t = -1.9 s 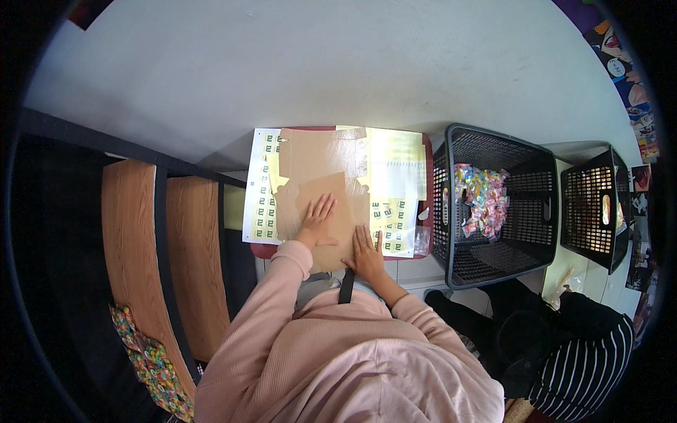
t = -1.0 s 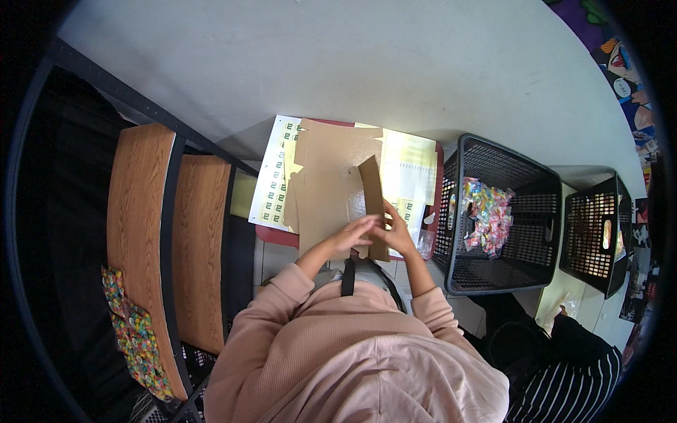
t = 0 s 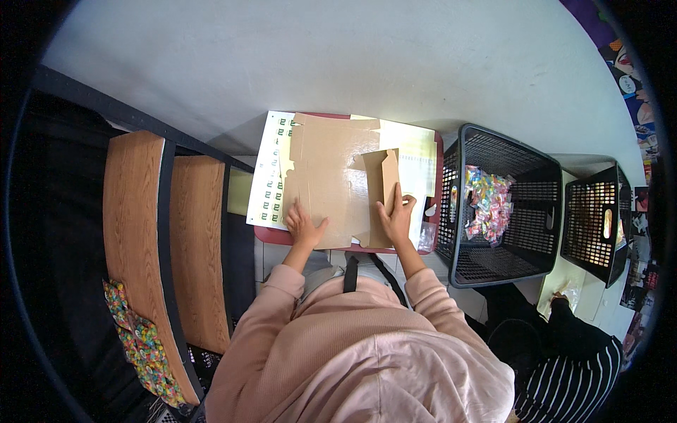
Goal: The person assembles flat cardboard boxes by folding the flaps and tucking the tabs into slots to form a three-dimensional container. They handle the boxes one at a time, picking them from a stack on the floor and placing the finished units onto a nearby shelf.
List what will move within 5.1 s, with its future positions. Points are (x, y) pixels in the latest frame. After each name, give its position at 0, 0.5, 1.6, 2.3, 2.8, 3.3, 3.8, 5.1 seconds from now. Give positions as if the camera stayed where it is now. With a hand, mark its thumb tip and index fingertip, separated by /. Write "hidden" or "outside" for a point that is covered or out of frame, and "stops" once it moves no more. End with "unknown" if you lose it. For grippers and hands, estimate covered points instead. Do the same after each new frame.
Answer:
brown cardboard box blank: (354, 201) (344, 199) (369, 198) (371, 198) (371, 197) (372, 199) (370, 199) (352, 204)
left hand: (327, 223)/(300, 196) (310, 218)/(294, 197) (386, 224)/(371, 196) (360, 228)/(346, 179) (341, 218)/(342, 180) (338, 229)/(342, 180) (332, 212)/(343, 178) (324, 203)/(311, 184)
right hand: (381, 205)/(402, 184) (347, 227)/(344, 195) (389, 182)/(392, 175) (356, 209)/(370, 180) (354, 208)/(369, 177) unknown

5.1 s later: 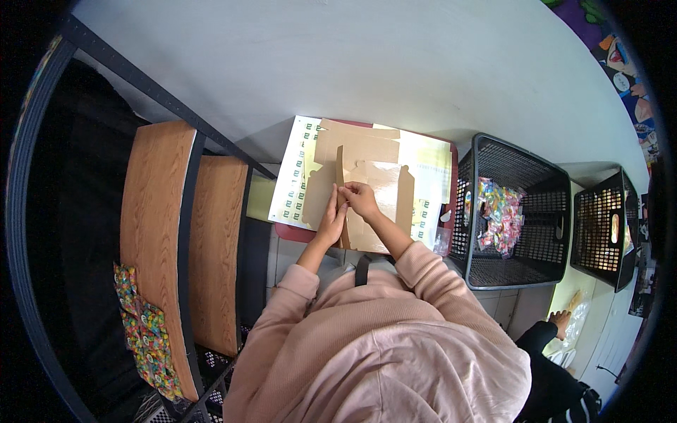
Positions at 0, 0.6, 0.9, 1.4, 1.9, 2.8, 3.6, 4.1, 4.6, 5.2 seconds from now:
brown cardboard box blank: (372, 206) (366, 199) (364, 198) (365, 209) (371, 201) (374, 242) (399, 219) (411, 191) (384, 248) (370, 162)
left hand: (346, 203)/(335, 185) (342, 203)/(345, 192) (347, 183)/(354, 166) (358, 173)/(351, 168) (368, 174)/(346, 167) (315, 257)/(275, 254) (325, 202)/(312, 202) (374, 197)/(361, 174) (333, 243)/(319, 235) (263, 169)/(237, 158)
right hand: (340, 189)/(340, 189) (344, 186)/(347, 178) (385, 163)/(388, 150) (396, 166)/(400, 162) (396, 178)/(404, 171) (437, 258)/(459, 257) (474, 198)/(487, 198) (459, 199)/(471, 196) (445, 238)/(459, 235) (457, 168)/(450, 174)

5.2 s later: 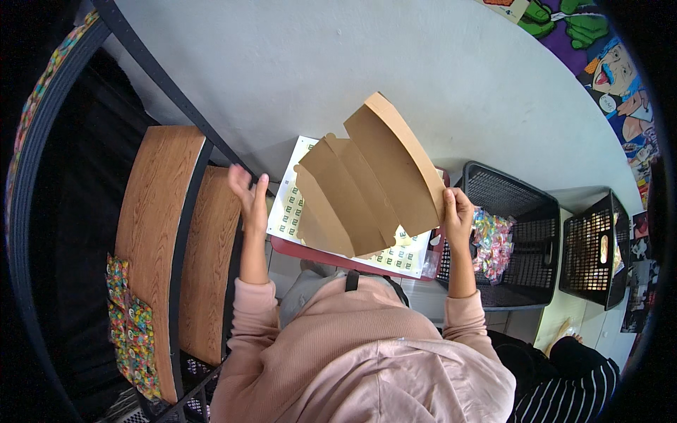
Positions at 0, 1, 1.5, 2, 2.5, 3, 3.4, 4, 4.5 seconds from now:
brown cardboard box blank: (367, 182) (353, 183) (354, 164) (359, 164) (363, 156) (356, 191) (357, 192) (352, 209) (348, 218)
left hand: (269, 179)/(245, 167) (304, 214)/(299, 200) (327, 221)/(319, 211) (355, 226)/(354, 217) (362, 236)/(358, 221) (281, 190)/(318, 182) (297, 201)/(317, 191) (294, 203)/(323, 205) (301, 203)/(317, 202)
right hand: (447, 191)/(440, 196) (458, 183)/(437, 176) (382, 218)/(387, 205) (417, 189)/(405, 175) (392, 199)/(391, 189) (397, 221)/(405, 185) (452, 193)/(408, 187) (401, 201)/(388, 205) (413, 176)/(410, 166)

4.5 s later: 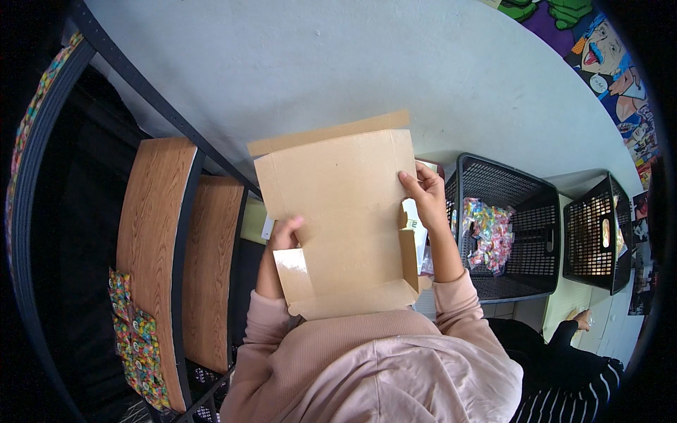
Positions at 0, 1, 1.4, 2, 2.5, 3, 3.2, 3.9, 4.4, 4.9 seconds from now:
left hand: (292, 207)/(309, 205) (303, 201)/(313, 192) (307, 201)/(317, 192) (308, 206)/(313, 193) (296, 192)/(281, 177) (261, 192)/(282, 172) (268, 178)/(285, 165) (263, 165)/(288, 160) (288, 185)/(307, 186) (312, 203)/(323, 201)
right hand: (403, 172)/(400, 162) (397, 162)/(384, 162) (393, 148)/(384, 159) (392, 174)/(382, 185) (396, 175)/(385, 182) (396, 173)/(383, 181) (392, 172)/(379, 179) (375, 168)/(364, 178) (386, 166)/(375, 176) (399, 168)/(384, 177)

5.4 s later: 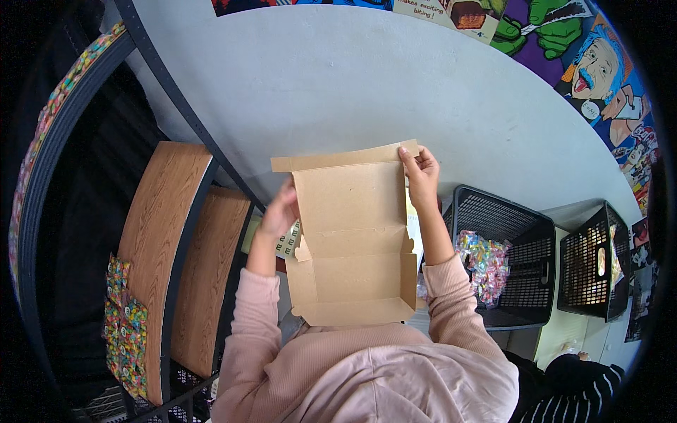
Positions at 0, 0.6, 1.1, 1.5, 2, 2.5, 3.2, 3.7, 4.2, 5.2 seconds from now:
brown cardboard box blank: (351, 237) (346, 243) (345, 247) (343, 241) (343, 236) (349, 231) (348, 226) (350, 225) (343, 192) (338, 171)
left hand: (295, 184)/(312, 180) (295, 164)/(298, 163) (299, 165)/(296, 171) (287, 162)/(293, 147) (288, 162)/(298, 148) (288, 152)/(309, 140) (305, 152)/(320, 148) (305, 152)/(320, 154) (263, 149)/(278, 146) (352, 182)/(359, 165)
right hand: (403, 150)/(402, 149) (420, 161)/(397, 153) (397, 171)/(387, 151) (390, 160)/(388, 149) (392, 153)/(386, 154) (398, 152)/(395, 153) (393, 149)/(389, 150) (391, 150)/(391, 151) (450, 206)/(414, 194) (398, 230)/(411, 203)

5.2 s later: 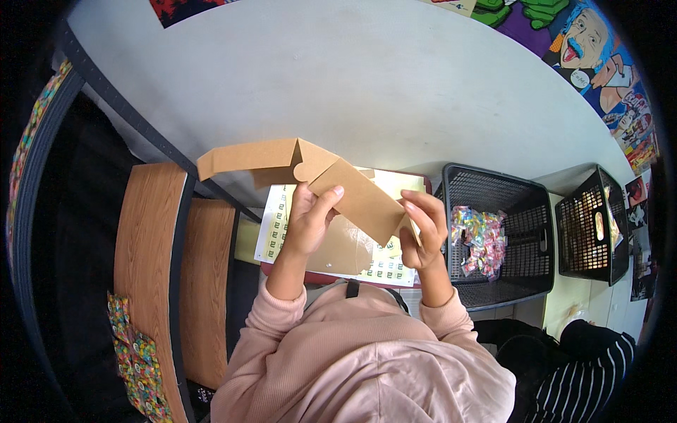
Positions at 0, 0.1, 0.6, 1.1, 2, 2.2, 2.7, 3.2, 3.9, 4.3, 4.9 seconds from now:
brown cardboard box blank: (317, 178) (317, 172) (322, 140) (310, 126) (307, 130) (309, 130) (307, 132) (306, 130) stops
left hand: (335, 188)/(340, 166) (335, 185)/(338, 164) (365, 178)/(358, 138) (356, 170)/(338, 129) (350, 175)/(342, 141) (351, 177)/(346, 147) (348, 177)/(346, 150) (347, 177)/(345, 153) (349, 175)/(344, 147) (354, 175)/(349, 151) (347, 175)/(346, 155)
right hand: (392, 232)/(402, 203) (395, 251)/(393, 200) (391, 176)/(403, 160) (378, 167)/(393, 148) (373, 169)/(388, 156) (370, 171)/(387, 157) (371, 170)/(385, 166) (369, 169)/(385, 163) (379, 159)/(384, 163) (376, 169)/(386, 167) (379, 168)/(385, 164)

